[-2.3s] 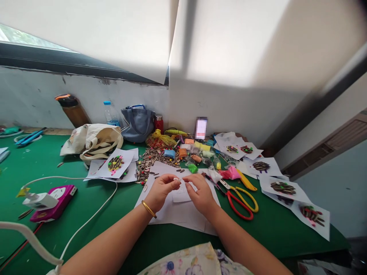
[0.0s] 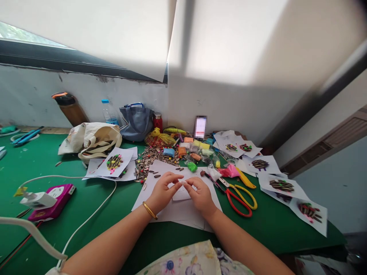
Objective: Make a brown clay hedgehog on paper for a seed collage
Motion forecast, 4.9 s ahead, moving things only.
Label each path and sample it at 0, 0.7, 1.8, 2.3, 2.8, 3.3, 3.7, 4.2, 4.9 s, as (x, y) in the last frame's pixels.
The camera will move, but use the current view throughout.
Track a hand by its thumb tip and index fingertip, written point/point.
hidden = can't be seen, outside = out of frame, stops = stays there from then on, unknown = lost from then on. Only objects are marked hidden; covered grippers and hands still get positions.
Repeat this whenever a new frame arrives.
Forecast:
small piece of white clay: (183, 182) (183, 183) (181, 192) (182, 190) (183, 189) (187, 190) (186, 190) (185, 191) hidden
left hand: (182, 183)/(184, 178) (182, 183)/(181, 185) (177, 202)/(183, 181) stops
right hand: (185, 184)/(184, 186) (185, 185)/(184, 185) (183, 194)/(180, 195) (184, 205)/(178, 199) (185, 198)/(182, 192) (188, 193)/(185, 190) (185, 197)/(182, 196) (185, 198)/(185, 191) (185, 199)/(182, 198)

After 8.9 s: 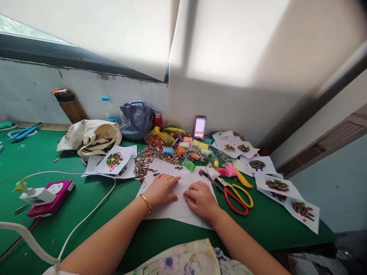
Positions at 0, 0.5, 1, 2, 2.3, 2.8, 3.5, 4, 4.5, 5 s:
small piece of white clay: hidden hidden (188, 186) hidden hidden (184, 181) stops
left hand: (177, 198)/(181, 179) (177, 198)/(181, 179) (178, 195)/(181, 180) (193, 197)/(195, 180) (184, 184)/(184, 182) (180, 181)/(179, 182) (182, 182)/(182, 183) (183, 183)/(184, 181) (183, 184)/(186, 183) (184, 185)/(184, 185)
right hand: (187, 197)/(184, 196) (185, 197)/(181, 195) (189, 190)/(186, 186) unknown

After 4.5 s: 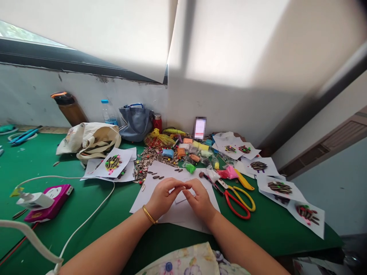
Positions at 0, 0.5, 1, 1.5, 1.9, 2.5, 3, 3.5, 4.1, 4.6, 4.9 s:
left hand: (183, 187)/(186, 186) (184, 188)/(184, 188) (183, 187)/(182, 189) (182, 187)/(183, 189) (182, 187)/(181, 186) (182, 185)/(182, 188) (185, 188)/(185, 192) (186, 191)/(183, 194) (186, 189)/(184, 193) stops

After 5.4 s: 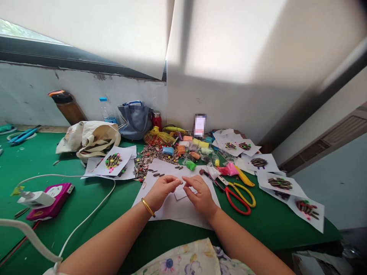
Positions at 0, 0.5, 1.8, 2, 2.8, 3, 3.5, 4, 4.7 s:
left hand: (182, 181)/(181, 186) (182, 180)/(181, 185) (184, 183)/(182, 185) (183, 185)/(184, 181) (185, 185)/(184, 189) (185, 186)/(184, 190) (186, 186)/(184, 191) (186, 187)/(184, 191) (184, 183)/(183, 186)
right hand: (185, 188)/(181, 178) (184, 189)/(181, 178) (188, 183)/(185, 183) (188, 183)/(185, 184) (182, 189)/(180, 186) (181, 189)/(180, 186) (181, 190)/(180, 184) (181, 189)/(179, 187) (185, 185)/(183, 184)

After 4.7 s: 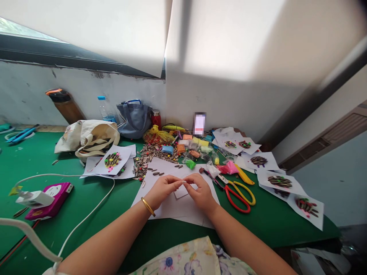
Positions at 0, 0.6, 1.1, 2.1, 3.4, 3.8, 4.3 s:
left hand: (184, 182)/(183, 185) (177, 187)/(178, 182) (177, 193)/(178, 186) stops

